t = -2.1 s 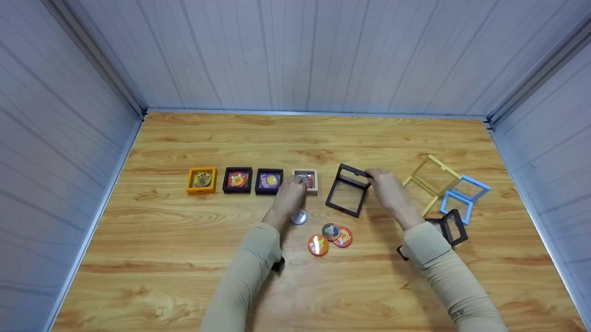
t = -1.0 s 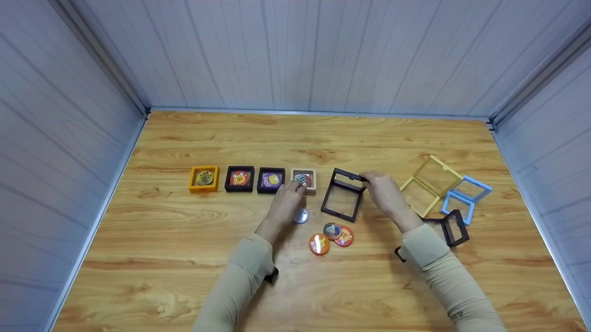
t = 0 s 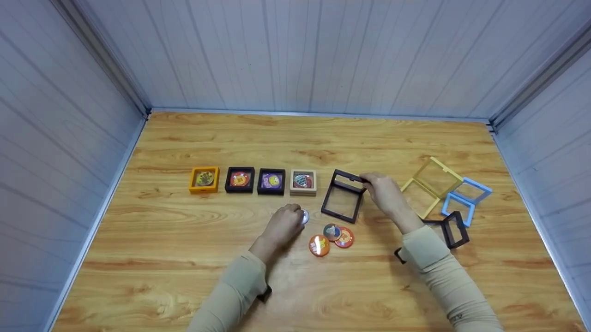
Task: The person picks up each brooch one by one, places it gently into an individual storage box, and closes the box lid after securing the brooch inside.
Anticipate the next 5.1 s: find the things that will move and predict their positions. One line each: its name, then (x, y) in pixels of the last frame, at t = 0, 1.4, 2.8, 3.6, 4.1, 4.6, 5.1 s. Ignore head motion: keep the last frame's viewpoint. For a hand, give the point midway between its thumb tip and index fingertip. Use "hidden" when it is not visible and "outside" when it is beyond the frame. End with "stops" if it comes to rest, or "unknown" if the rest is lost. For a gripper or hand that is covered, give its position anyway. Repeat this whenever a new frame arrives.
light blue round brooch: (304, 217) (301, 209) (333, 204) (341, 200) stops
left hand: (299, 217) (298, 208) (324, 198) (333, 193) (331, 195) (327, 197) (318, 210)

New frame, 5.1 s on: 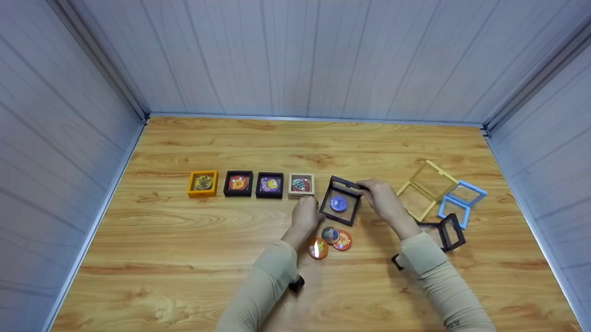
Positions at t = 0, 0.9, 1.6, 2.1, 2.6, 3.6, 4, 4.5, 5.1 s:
light blue round brooch: (339, 204) (339, 204) (338, 200) (337, 200) (337, 198) (337, 192) stops
left hand: (316, 214) (319, 214) (319, 213) (318, 213) (317, 211) (310, 212) (310, 230) (316, 245) (316, 247)
right hand: (355, 186) (350, 201) (347, 211) (348, 213) (347, 209) (354, 200) (378, 202) (429, 207) (455, 226)

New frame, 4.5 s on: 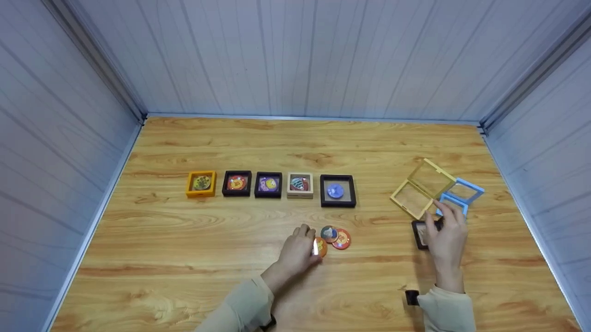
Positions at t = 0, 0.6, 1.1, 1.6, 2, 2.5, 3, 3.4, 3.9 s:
orange round brooch: (319, 247) (319, 247) (316, 248) (313, 245) (310, 243) (310, 242) (318, 242) (330, 243) (350, 242)
small black display box: (430, 233) (438, 233) (438, 233) (435, 233) (423, 234) (401, 236) (384, 236) (375, 238) (372, 239)
left hand: (315, 244) (316, 246) (314, 247) (313, 246) (310, 241) (310, 240) (318, 240) (330, 239) (352, 240)
right hand: (427, 205) (453, 223) (454, 228) (453, 232) (440, 234) (418, 234) (401, 234) (391, 236) (385, 237)

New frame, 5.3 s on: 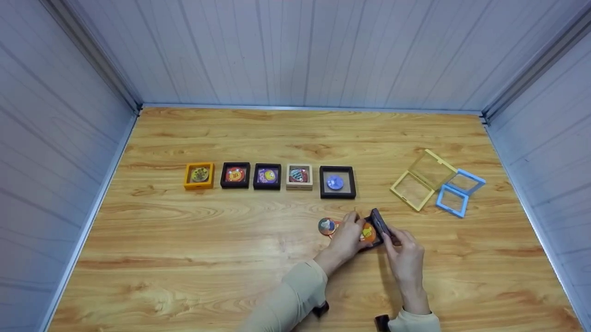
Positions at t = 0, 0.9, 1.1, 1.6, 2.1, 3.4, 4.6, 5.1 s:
orange round brooch: (366, 233) (366, 233) (366, 233) (366, 233) (366, 233) (366, 232) (373, 221) (375, 210)
small black display box: (371, 231) (369, 232) (369, 232) (366, 233) (366, 233) (367, 233) (373, 221) (375, 210)
left hand: (366, 232) (349, 232) (349, 231) (348, 230) (347, 230) (347, 229) (326, 226) (324, 226)
right hand: (383, 229) (382, 230) (379, 230) (370, 235) (361, 243) (357, 244) (373, 234) (379, 220)

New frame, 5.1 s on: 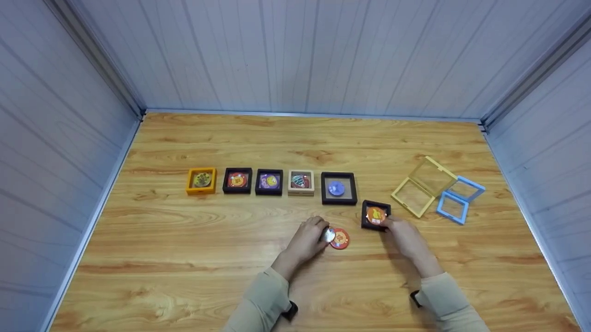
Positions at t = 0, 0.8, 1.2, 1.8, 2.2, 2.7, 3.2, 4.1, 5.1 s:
orange round brooch: (376, 216) (376, 197) (374, 190) stops
small black display box: (376, 216) (376, 198) (374, 191) stops
dark blue patterned brooch: (327, 235) (319, 238) (319, 240) (319, 240) (318, 241) (317, 241) (316, 241) (315, 241) (323, 241)
large pale yellow display box: (424, 186) (424, 186) (424, 186) (424, 186) (424, 186) (424, 186) (424, 186) (420, 191) (402, 217)
left hand: (325, 231) (319, 236) (319, 239) (318, 239) (318, 240) (316, 240) (315, 241) (315, 240) (322, 240)
right hand: (380, 226) (382, 205) (380, 198) (382, 189) (402, 180) (443, 171) (447, 175) (444, 182) (430, 206)

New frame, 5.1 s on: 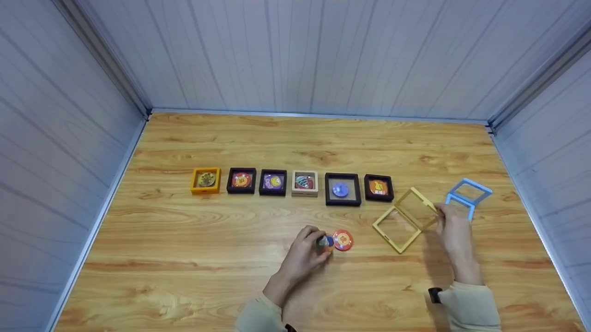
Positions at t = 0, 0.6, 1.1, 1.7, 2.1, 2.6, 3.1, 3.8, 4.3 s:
dark blue patterned brooch: (326, 242) (337, 241) (351, 238) (366, 237) (372, 236) stops
large pale yellow display box: (406, 219) (389, 226) (381, 227) (381, 228) (381, 228) (381, 228) (380, 228) (378, 230) (374, 233)
left hand: (325, 241) (335, 240) (349, 237) (366, 236) (370, 236) (371, 236) (372, 233) (358, 235) (350, 236)
right hand: (435, 208) (415, 212) (405, 213) (403, 214) (403, 214) (402, 215) (401, 216) (400, 217) (394, 224)

